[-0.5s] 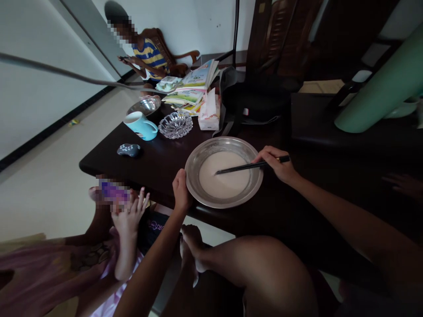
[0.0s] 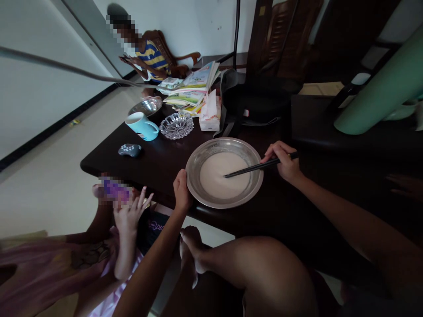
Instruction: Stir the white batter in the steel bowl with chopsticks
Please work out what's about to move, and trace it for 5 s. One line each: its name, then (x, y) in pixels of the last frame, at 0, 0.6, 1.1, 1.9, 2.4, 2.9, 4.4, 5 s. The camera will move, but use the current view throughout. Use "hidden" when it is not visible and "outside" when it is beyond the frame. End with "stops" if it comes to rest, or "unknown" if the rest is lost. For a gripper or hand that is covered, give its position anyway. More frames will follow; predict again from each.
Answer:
pair of black chopsticks: (261, 166) (262, 162) (251, 169) (262, 164) (253, 165) (256, 167) (261, 165) (261, 163)

